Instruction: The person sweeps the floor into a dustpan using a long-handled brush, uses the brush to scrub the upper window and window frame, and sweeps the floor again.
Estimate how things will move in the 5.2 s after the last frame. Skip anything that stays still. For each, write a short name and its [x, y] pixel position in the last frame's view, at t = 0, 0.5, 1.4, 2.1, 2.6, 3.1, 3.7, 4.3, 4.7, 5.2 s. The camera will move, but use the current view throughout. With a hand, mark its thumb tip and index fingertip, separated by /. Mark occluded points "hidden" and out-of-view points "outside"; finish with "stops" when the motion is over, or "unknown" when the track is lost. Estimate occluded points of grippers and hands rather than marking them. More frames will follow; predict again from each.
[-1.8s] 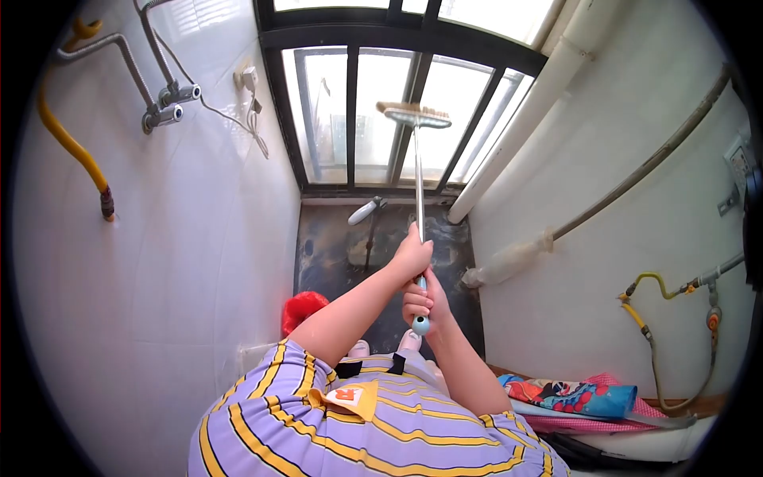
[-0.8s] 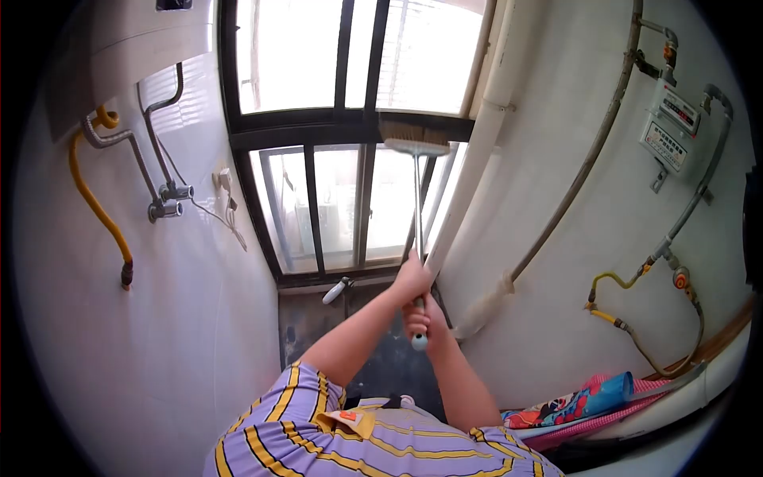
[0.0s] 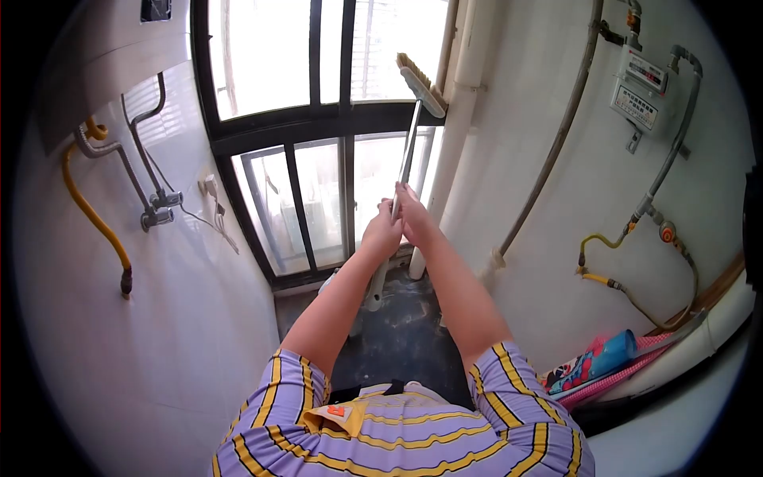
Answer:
long-handled brush: [408, 155] [396, 122] [407, 119] [428, 139] [377, 135] [386, 161] [394, 236] [400, 168] [405, 139] [415, 109]
left hand: [401, 220]/[393, 202] [403, 199]/[392, 200] [431, 193]/[424, 187] [423, 225]/[421, 221] [395, 247]/[393, 225] [393, 269]/[394, 251] [405, 314]/[412, 304] [406, 282]/[410, 280] [417, 240]/[416, 251] [414, 206]/[409, 213]
right hand: [396, 189]/[398, 185] [389, 136]/[399, 125] [405, 134]/[413, 125] [415, 160]/[427, 149] [373, 166]/[382, 146] [380, 195]/[390, 177] [392, 257]/[399, 241] [395, 222]/[391, 233] [406, 188]/[407, 198] [410, 159]/[411, 166]

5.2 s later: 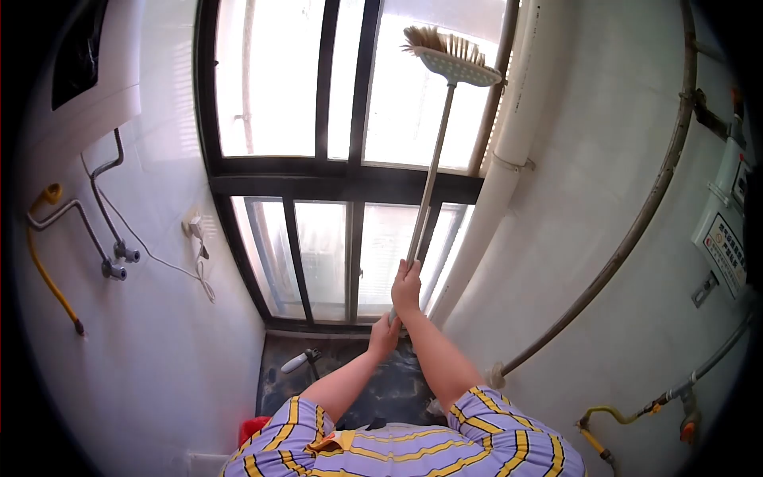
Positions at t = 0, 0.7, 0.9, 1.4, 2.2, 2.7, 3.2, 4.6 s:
long-handled brush: [428, 191] [459, 60] [445, 111] [439, 193] [449, 98] [433, 218] [456, 129] [386, 274]
left hand: [400, 316]/[395, 319] [460, 168]/[461, 185] [438, 234]/[438, 250] [410, 320]/[404, 327] [439, 221]/[437, 234] [401, 340]/[397, 345] [427, 258]/[423, 273] [340, 385]/[331, 385]
right hand: [404, 262]/[405, 268] [450, 95]/[453, 107] [433, 165]/[443, 172] [419, 251]/[420, 257] [435, 154]/[444, 163] [410, 280]/[414, 285] [436, 188]/[442, 199] [364, 320]/[354, 330]

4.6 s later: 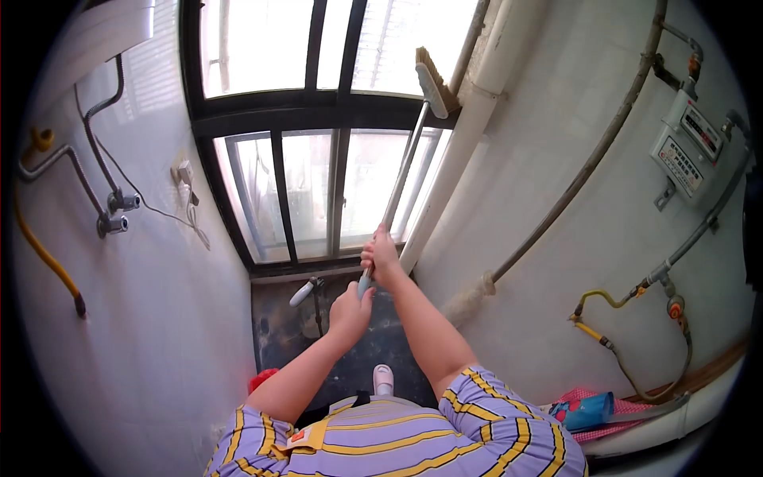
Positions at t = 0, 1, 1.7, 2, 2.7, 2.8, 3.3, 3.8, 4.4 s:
long-handled brush: [403, 176] [401, 111] [378, 102] outside [384, 24] outside [388, 6] outside [361, 30]
left hand: [374, 289]/[361, 293] [324, 196]/[304, 200] [288, 151]/[269, 152] [306, 30]/[282, 40] [286, 32]/[266, 39] [287, 2]/[268, 7] [302, 52]/[288, 60] outside [279, 75]/[265, 84]
right hand: [383, 223]/[373, 236] [370, 138]/[352, 147] [346, 113]/[325, 120] outside [347, 21]/[328, 22] outside [358, 17]/[343, 23] outside [331, 43]/[317, 50]

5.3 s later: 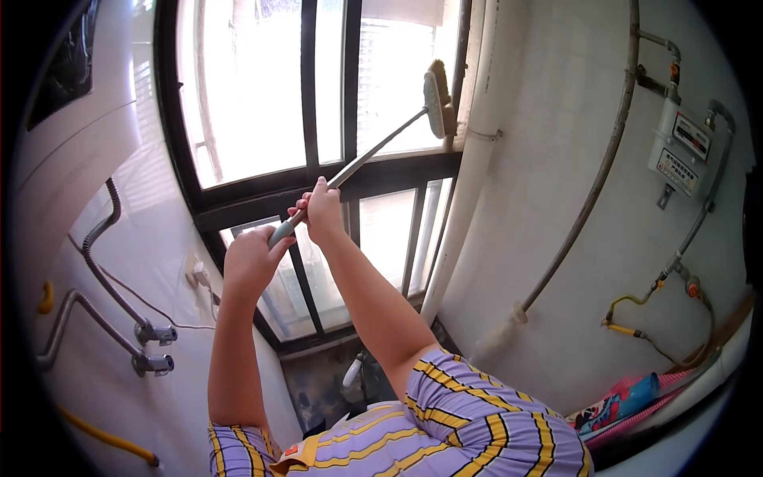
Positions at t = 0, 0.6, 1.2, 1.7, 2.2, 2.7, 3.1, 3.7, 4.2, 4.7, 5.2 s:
long-handled brush: [364, 157] [366, 90] [374, 176] [416, 280] [489, 289] [490, 248] [422, 219] [441, 219] [447, 232] [421, 148] [440, 137]
left hand: [294, 237]/[278, 243] [297, 179]/[277, 197] [341, 284]/[329, 290] [404, 373]/[396, 381] [498, 302]/[499, 307] [481, 251]/[493, 265] [424, 247]/[435, 259] [435, 235]/[442, 249] [438, 243]/[441, 258] [419, 164]/[423, 183] [431, 147]/[433, 166]
right hand: [324, 177]/[317, 188] [334, 105]/[323, 114] [350, 210]/[350, 221] [407, 327]/[408, 332] [497, 373]/[505, 363] [482, 352]/[480, 344] [444, 346]/[442, 335] [443, 333]/[434, 331] [430, 322]/[419, 324] [424, 271]/[410, 271] [414, 249]/[401, 254]

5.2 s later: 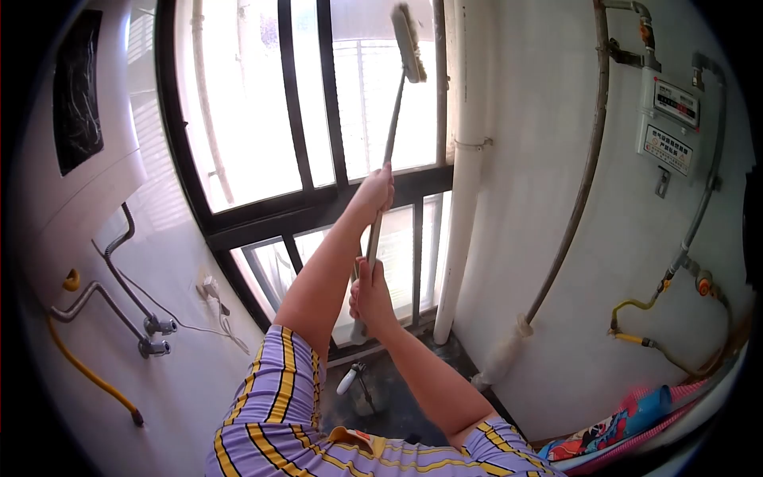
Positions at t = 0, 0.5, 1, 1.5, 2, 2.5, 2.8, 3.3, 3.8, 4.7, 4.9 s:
long-handled brush: [389, 153] [410, 138] [422, 179] [398, 149] [372, 97] [386, 115] [371, 64] [342, 44] [412, 62] [418, 89] [417, 166]
left hand: [386, 163]/[391, 180] [405, 162]/[407, 159] [418, 195]/[424, 212] [405, 194]/[401, 188] [383, 140]/[369, 127] [384, 150]/[376, 137] [381, 107]/[365, 93] [359, 85]/[347, 76] [416, 84]/[405, 74] [417, 123]/[407, 114] [411, 212]/[401, 203]
right hand: [363, 258]/[357, 263] [372, 216]/[362, 222] [386, 295]/[373, 307] [393, 264]/[391, 275] [380, 180]/[377, 189] [363, 184]/[355, 184] [368, 141]/[361, 153] [351, 122]/[349, 131] [393, 109]/[387, 115] [394, 153]/[393, 151] [381, 246]/[388, 236]

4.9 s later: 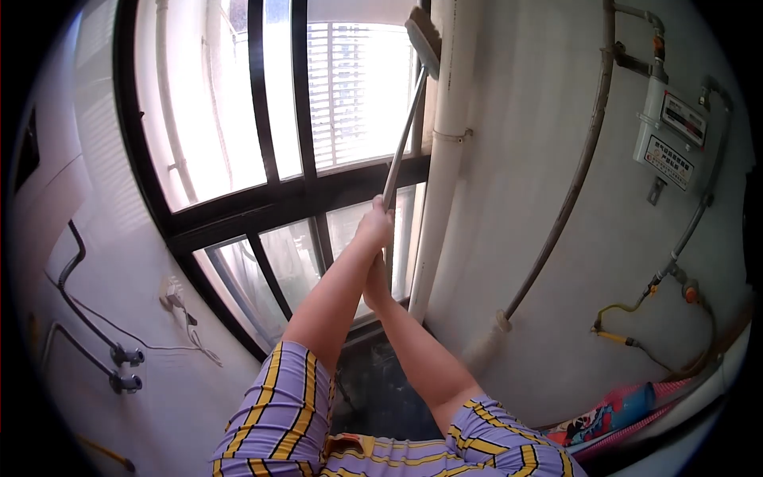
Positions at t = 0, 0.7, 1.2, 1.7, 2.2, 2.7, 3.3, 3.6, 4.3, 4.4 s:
long-handled brush: [397, 161] [369, 188] [389, 299] [387, 308] [411, 290] [362, 151] [357, 225] [313, 91] [355, 229] [353, 226]
left hand: [390, 211]/[378, 201] [374, 244]/[356, 233] [392, 352]/[379, 343] [399, 353]/[383, 348] [413, 353]/[399, 337] [382, 209]/[364, 198] [351, 265]/[342, 253] [322, 139]/[310, 125] [345, 265]/[332, 255] [350, 260]/[336, 247]
right hand: [358, 252]/[365, 239] [356, 289]/[340, 305] [376, 382]/[357, 391] [390, 395]/[381, 407] [403, 406]/[385, 401] [374, 266]/[358, 270] [315, 295]/[305, 293] [293, 184]/[281, 183] [302, 290]/[293, 287] [305, 285]/[296, 284]

